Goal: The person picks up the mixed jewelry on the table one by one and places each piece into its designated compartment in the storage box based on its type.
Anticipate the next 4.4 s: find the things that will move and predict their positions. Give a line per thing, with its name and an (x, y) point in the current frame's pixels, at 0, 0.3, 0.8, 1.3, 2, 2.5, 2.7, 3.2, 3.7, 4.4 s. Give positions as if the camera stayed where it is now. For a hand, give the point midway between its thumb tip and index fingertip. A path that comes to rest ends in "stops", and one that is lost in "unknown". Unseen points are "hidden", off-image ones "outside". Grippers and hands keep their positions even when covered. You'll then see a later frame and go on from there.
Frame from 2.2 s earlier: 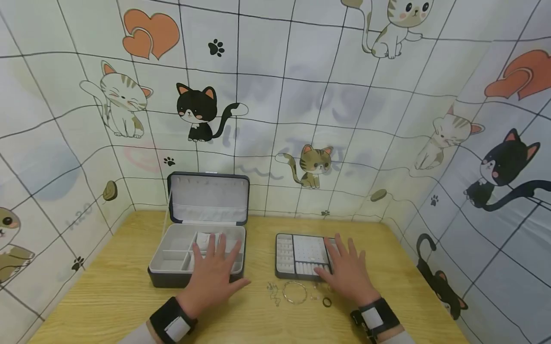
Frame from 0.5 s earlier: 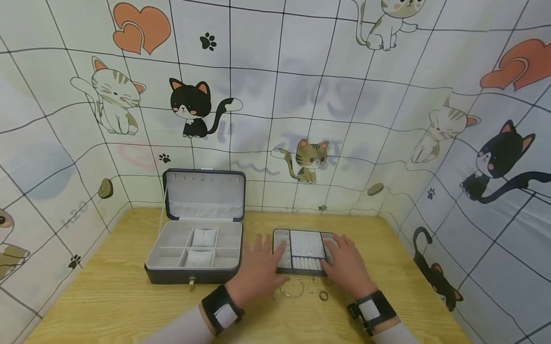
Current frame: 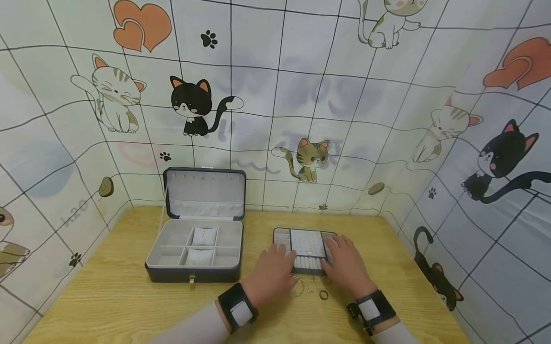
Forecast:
right hand: (327, 250) (327, 249) (328, 255) (326, 264) (333, 277) (332, 284) (332, 283) stops

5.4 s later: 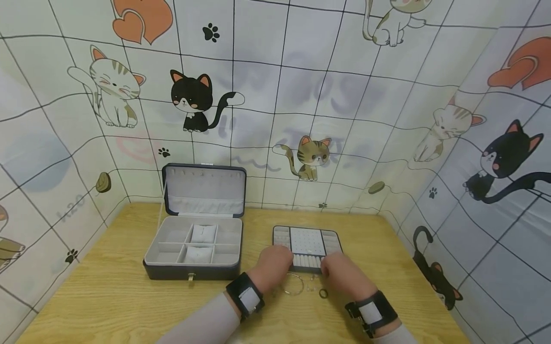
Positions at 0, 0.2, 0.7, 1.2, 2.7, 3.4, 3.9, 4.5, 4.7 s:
right hand: (330, 278) (330, 277) (327, 266) (326, 257) (322, 260) stops

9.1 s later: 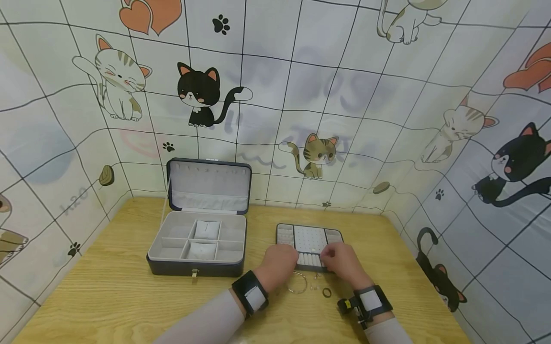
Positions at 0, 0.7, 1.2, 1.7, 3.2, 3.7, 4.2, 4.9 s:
right hand: (325, 259) (330, 258) (334, 269) (332, 279) (326, 293) stops

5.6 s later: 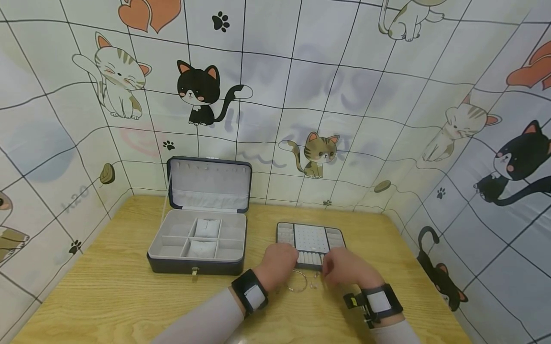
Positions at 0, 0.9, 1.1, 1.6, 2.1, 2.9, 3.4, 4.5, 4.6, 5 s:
dark ring: (325, 277) (323, 258) (322, 257) stops
right hand: (331, 280) (327, 263) (326, 261) (323, 259) stops

